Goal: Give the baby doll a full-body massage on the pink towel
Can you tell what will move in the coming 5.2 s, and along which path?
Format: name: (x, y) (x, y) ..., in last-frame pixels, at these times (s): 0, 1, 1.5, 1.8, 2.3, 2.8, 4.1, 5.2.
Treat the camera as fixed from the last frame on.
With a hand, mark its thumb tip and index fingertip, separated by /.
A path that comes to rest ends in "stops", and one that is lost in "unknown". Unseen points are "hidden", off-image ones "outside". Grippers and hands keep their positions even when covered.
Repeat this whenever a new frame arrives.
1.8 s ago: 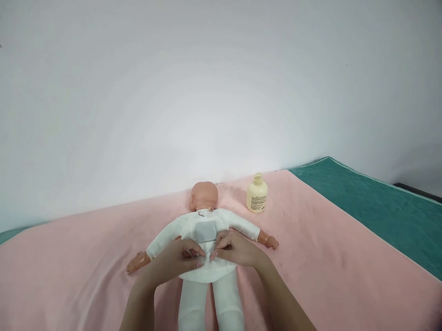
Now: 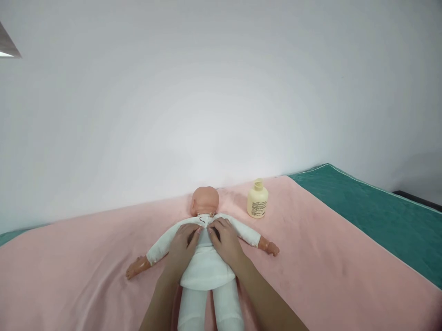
left hand: (199, 230)/(203, 229) (199, 231)/(203, 224) (192, 240)/(197, 241) (201, 274)/(202, 286) (206, 264)/(206, 276) (206, 259)/(208, 270) (194, 228)/(198, 225) (200, 231)/(203, 224)
right hand: (211, 228)/(207, 230) (208, 232)/(205, 224) (212, 249)/(208, 256) (214, 273)/(208, 278) (213, 268)/(206, 276) (212, 260)/(208, 268) (213, 234)/(209, 232) (208, 232)/(206, 226)

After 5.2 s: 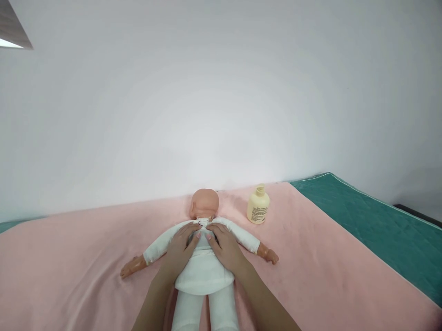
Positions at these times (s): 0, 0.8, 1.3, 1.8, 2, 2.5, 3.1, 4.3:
left hand: (198, 233)/(202, 226) (197, 234)/(200, 226) (205, 288)/(204, 294) (203, 271)/(205, 270) (203, 276)/(210, 276) (201, 258)/(205, 260) (203, 251)/(208, 252) (200, 233)/(202, 226)
right hand: (207, 234)/(205, 229) (216, 235)/(210, 225) (214, 280)/(208, 289) (215, 260)/(209, 269) (213, 265)/(210, 272) (216, 253)/(209, 259) (214, 243)/(210, 251) (208, 234)/(205, 227)

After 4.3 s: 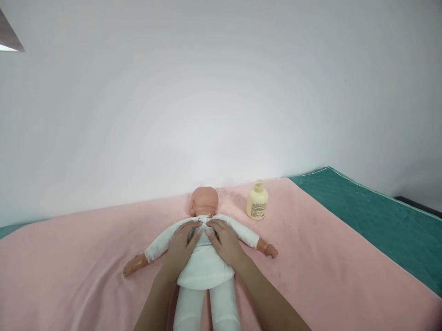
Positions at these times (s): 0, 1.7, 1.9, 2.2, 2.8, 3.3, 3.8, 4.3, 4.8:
right hand: (208, 230)/(205, 224) (212, 252)/(214, 267) (211, 252)/(211, 266) (212, 244)/(209, 256) (214, 239)/(212, 252) (215, 224)/(209, 228) (211, 225)/(205, 227) (210, 226)/(205, 225) (209, 227)/(205, 221)

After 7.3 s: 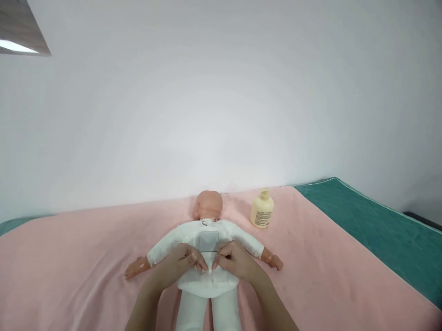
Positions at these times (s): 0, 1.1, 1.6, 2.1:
left hand: (201, 250)/(208, 270) (204, 242)/(206, 248) (203, 236)/(207, 232) (204, 238)/(205, 228)

